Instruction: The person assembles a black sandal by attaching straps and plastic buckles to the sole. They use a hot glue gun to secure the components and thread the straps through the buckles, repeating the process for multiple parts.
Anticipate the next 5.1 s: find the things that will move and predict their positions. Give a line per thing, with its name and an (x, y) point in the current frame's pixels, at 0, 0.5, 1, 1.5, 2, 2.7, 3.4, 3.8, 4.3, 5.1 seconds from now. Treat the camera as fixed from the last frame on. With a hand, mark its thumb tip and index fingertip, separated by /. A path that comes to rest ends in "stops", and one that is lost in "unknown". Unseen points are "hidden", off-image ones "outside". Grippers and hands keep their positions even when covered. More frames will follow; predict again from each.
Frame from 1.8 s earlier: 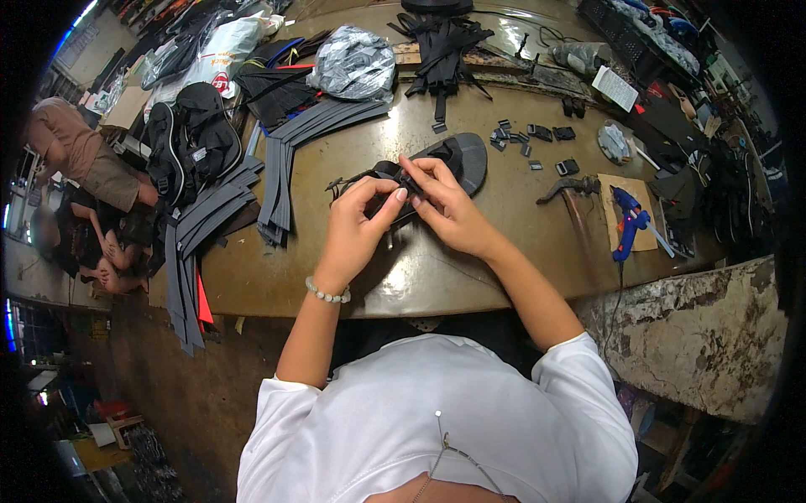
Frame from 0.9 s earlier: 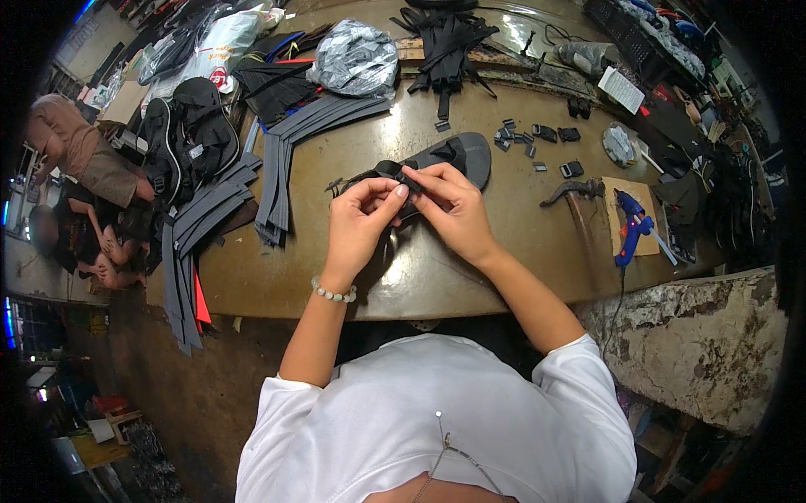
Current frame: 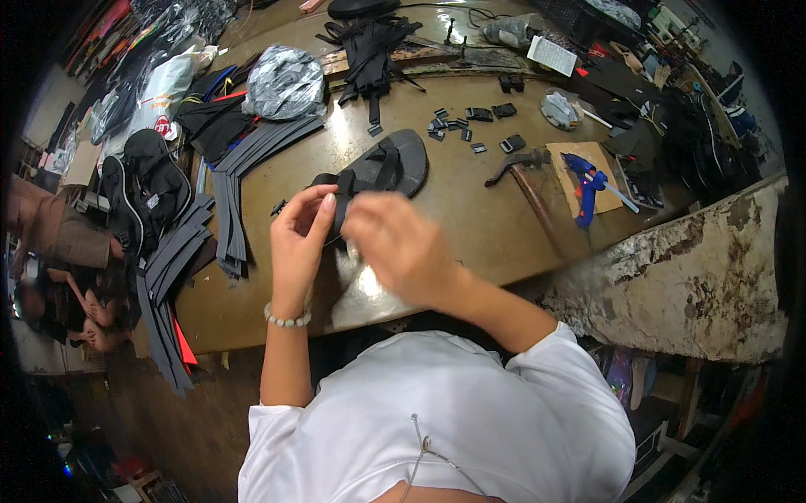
black strapped sandal: (371, 180) (367, 186) (354, 191) (348, 192) (341, 195) stops
blue hot glue gun: (587, 184) (587, 184) (587, 184) (587, 184) (587, 184) (527, 204) (423, 264) (439, 257) (612, 187) (605, 193)
small black strap-end clip: (375, 130) (375, 130) (375, 125) (385, 176) (401, 256) (367, 228) (360, 219) (368, 217) (364, 266) (411, 260)
left hand: (335, 201)/(334, 190) (310, 182)/(309, 174) (309, 238)/(317, 228) (284, 235)/(285, 221) (385, 258)/(396, 262) (358, 232)/(359, 216) (360, 228)/(357, 213) (362, 229)/(360, 211) (362, 276)/(360, 273) (369, 250)/(365, 236)
right hand: (362, 235)/(353, 222) (445, 122)/(449, 117) (382, 130)/(378, 123) (398, 124)/(402, 114) (460, 259)/(461, 249) (514, 227)/(545, 199) (409, 289)/(449, 255) (420, 280)/(463, 245) (602, 209)/(610, 227) (430, 261)/(419, 255)

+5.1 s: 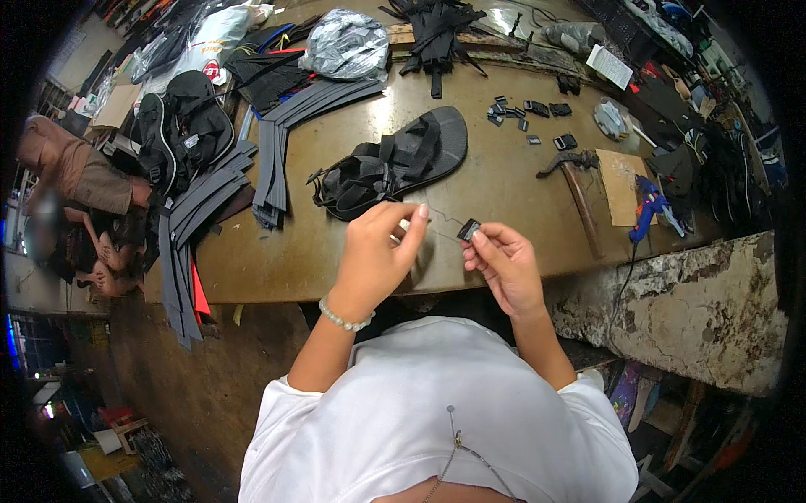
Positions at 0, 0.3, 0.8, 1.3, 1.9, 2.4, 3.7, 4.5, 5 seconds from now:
black strapped sandal: (390, 162) (393, 165) (392, 167) (392, 165) (391, 166) (392, 166) (392, 165) (396, 163) (333, 21)
small black strap-end clip: (469, 230) (402, 253) (391, 258) (389, 257) (387, 258) (384, 259) (378, 258) (421, 234) hidden
left hand: (422, 216)/(418, 202) (367, 251)/(366, 235) (368, 251)/(371, 254) (369, 254)/(371, 260) (372, 255)/(372, 259) (374, 254)/(373, 257) (372, 263)/(368, 262) (367, 215)/(370, 136) (343, 83)/(290, 53)
right hand: (480, 238)/(469, 231) (411, 258)/(405, 254) (400, 259)/(393, 260) (398, 258)/(392, 259) (398, 259)/(392, 261) (392, 251)/(386, 255) (380, 245)/(381, 253) (473, 222)/(476, 208) (477, 217)/(475, 219)

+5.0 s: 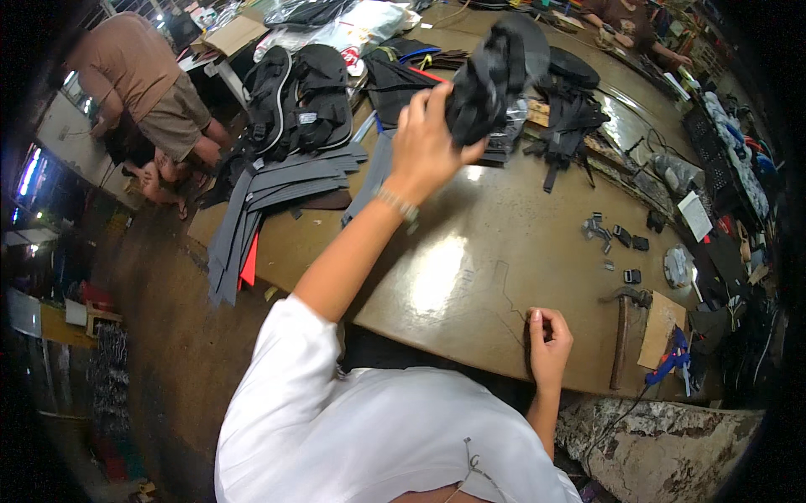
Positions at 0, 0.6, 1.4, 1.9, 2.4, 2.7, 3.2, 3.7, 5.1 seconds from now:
black strapped sandal: (494, 78) (448, 90) stops
black strapped sandal: (267, 97) (266, 90) (471, 205) (566, 240) (537, 283) (533, 292) (506, 278) (500, 274) (502, 285)
left hand: (479, 143)/(445, 90) (281, 95)/(225, 87) (449, 269)/(427, 204) (455, 280)/(457, 266) (502, 249)/(503, 228) (497, 277)/(488, 256) (469, 185)/(464, 150) (495, 303)/(473, 267) (455, 293)/(476, 253)
right hand: (536, 314)/(533, 314) (537, 315)/(534, 315) (465, 253)/(481, 225) (583, 249)/(574, 224) (521, 286)/(538, 273) (542, 290)/(552, 280) (620, 278)/(613, 253) (499, 236)/(507, 218) (620, 228)/(620, 203)

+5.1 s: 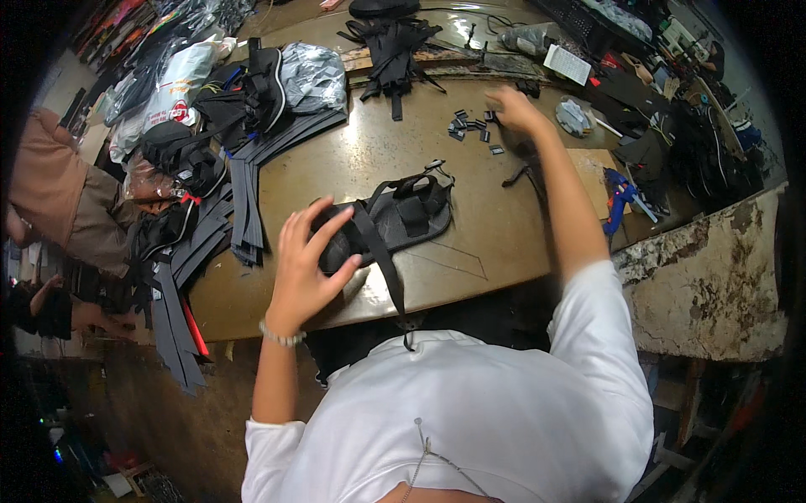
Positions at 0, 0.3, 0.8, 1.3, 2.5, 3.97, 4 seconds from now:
black strapped sandal: (382, 224) (376, 224) (355, 249) (351, 250) (353, 246) stops
black plastic buckle: (500, 117) (507, 104) (466, 189) (396, 175) (333, 204) stops
left hand: (352, 256)/(344, 211) (387, 257)/(347, 202) (245, 105)/(296, 104) (284, 174)/(283, 181) (312, 205)/(320, 203) (326, 216)/(314, 214) (328, 216)/(315, 214)
right hand: (496, 114)/(485, 93) (500, 113)/(504, 96) (473, 186)/(467, 174) (410, 172)/(398, 157) (353, 189)/(336, 180) (340, 203)/(343, 196) (341, 203)/(344, 196)

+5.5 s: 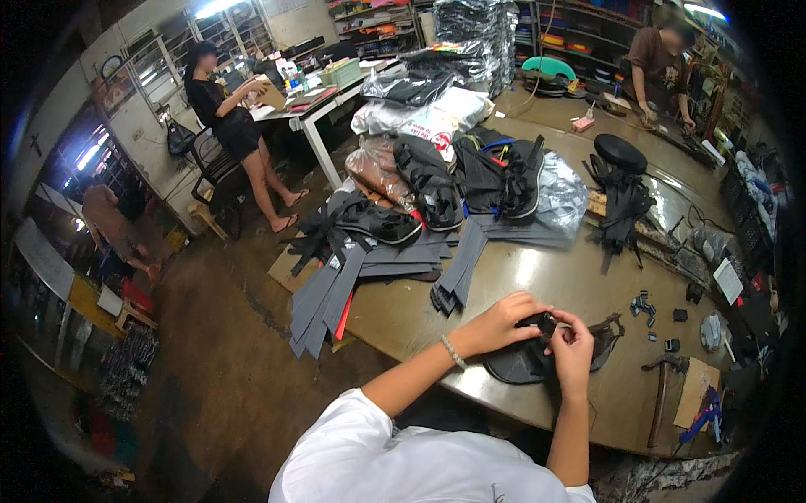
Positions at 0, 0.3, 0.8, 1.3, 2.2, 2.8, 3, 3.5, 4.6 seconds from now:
black plastic buckle: (548, 323) (551, 324) (538, 301) (565, 312) stops
left hand: (536, 336)/(551, 307) (536, 334)/(545, 309) (532, 307)/(534, 290) (571, 406)/(583, 390) (565, 372)/(572, 357) (555, 372)/(559, 358) (555, 376)/(559, 360) (558, 373)/(564, 363) (560, 371)/(559, 365)
right hand: (550, 322)/(552, 313) (568, 328)/(568, 322) (651, 365)/(651, 361) (634, 363)/(619, 360) (583, 366)/(584, 357) (571, 374)/(574, 359) (569, 370)/(572, 360) (571, 368)/(572, 359) (573, 382)/(576, 368)

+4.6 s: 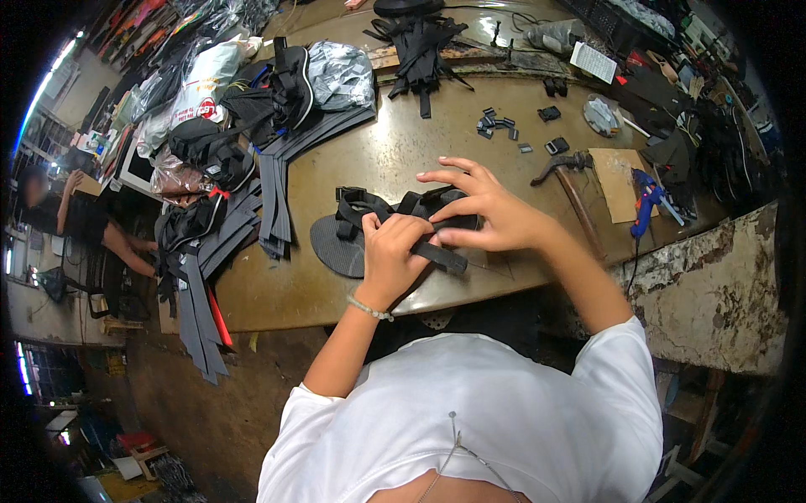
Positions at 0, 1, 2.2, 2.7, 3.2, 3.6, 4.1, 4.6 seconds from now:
black strapped sandal: (393, 233) (400, 233) (392, 229) (386, 218) (382, 195) (382, 193) (388, 194) (379, 194)
left hand: (434, 240)/(426, 234) (313, 177)/(344, 203) (431, 224)/(422, 219) (429, 213)/(418, 207) (439, 243)/(429, 234) (410, 217)/(405, 191) (393, 199)/(392, 163) (383, 193)/(381, 159)
right hand: (450, 244)/(446, 227) (447, 229)/(446, 221) (445, 215)/(442, 209) (440, 199)/(435, 193) (436, 165)/(432, 155) (469, 219)/(460, 210) (429, 173)/(422, 169) (399, 179)/(392, 176)

